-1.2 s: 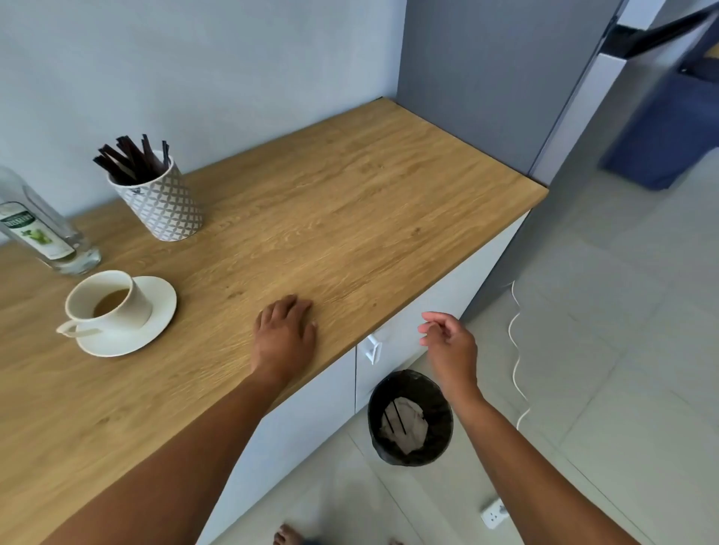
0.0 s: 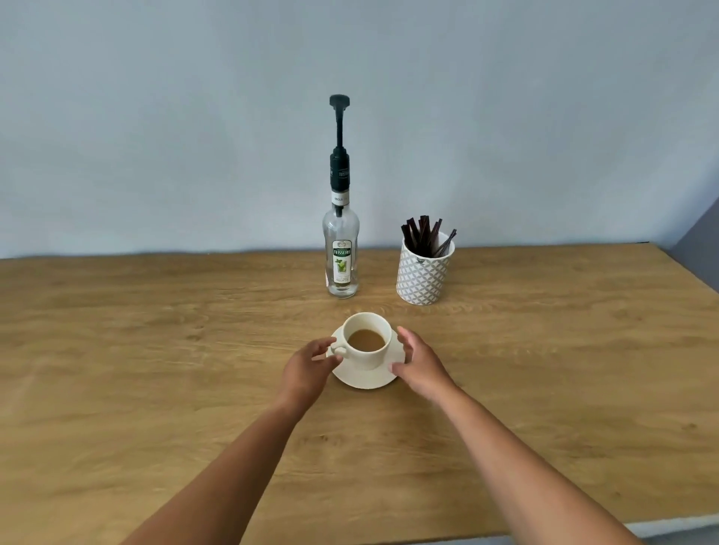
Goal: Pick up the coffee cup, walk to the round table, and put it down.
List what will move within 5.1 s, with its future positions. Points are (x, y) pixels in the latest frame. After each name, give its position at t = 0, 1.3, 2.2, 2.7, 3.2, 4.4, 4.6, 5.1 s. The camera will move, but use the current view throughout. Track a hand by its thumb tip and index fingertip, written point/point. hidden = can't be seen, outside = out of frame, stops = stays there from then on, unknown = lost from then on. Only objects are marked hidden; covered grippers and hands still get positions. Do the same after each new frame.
white coffee cup with saucer: (366, 349) (366, 349) (364, 350) (335, 363) (242, 441) hidden hidden hidden
left hand: (340, 355)/(336, 340) (327, 358)/(319, 344) (329, 363)/(329, 359) (297, 386)/(299, 382) (193, 495)/(196, 487) unknown
right hand: (390, 367)/(398, 328) (409, 338)/(409, 322) (396, 342)/(387, 337) (368, 343)/(354, 338) (280, 396)/(258, 403) unknown

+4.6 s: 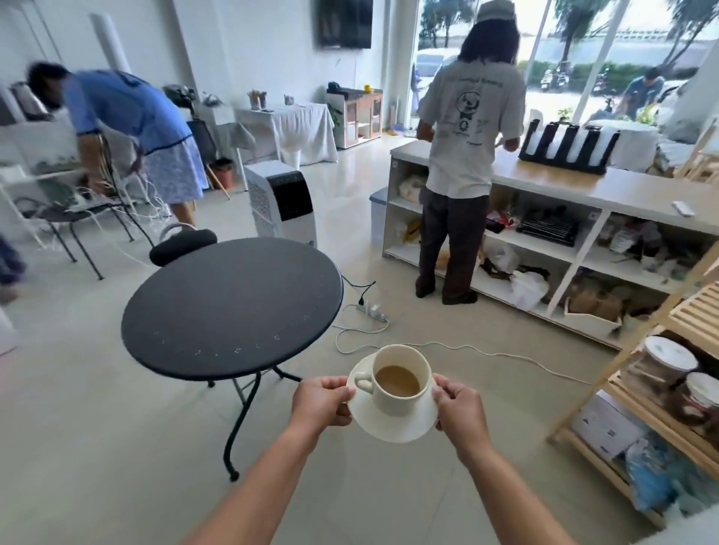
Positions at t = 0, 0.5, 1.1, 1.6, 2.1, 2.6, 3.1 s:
white coffee cup with saucer: (395, 391) (313, 316) (255, 284) (232, 269) (227, 271) (227, 286) (230, 286)
left hand: (350, 393)/(356, 387) (279, 329)/(285, 324) (224, 294)/(228, 289) (204, 280)/(208, 276) (204, 281)/(207, 278) (207, 294)/(207, 293) (208, 295)/(209, 293)
right hand: (436, 390)/(422, 377) (344, 303)/(330, 298) (280, 273)/(266, 268) (255, 256)/(243, 252) (248, 257)/(235, 253) (245, 271)/(237, 270) (246, 272)/(237, 271)

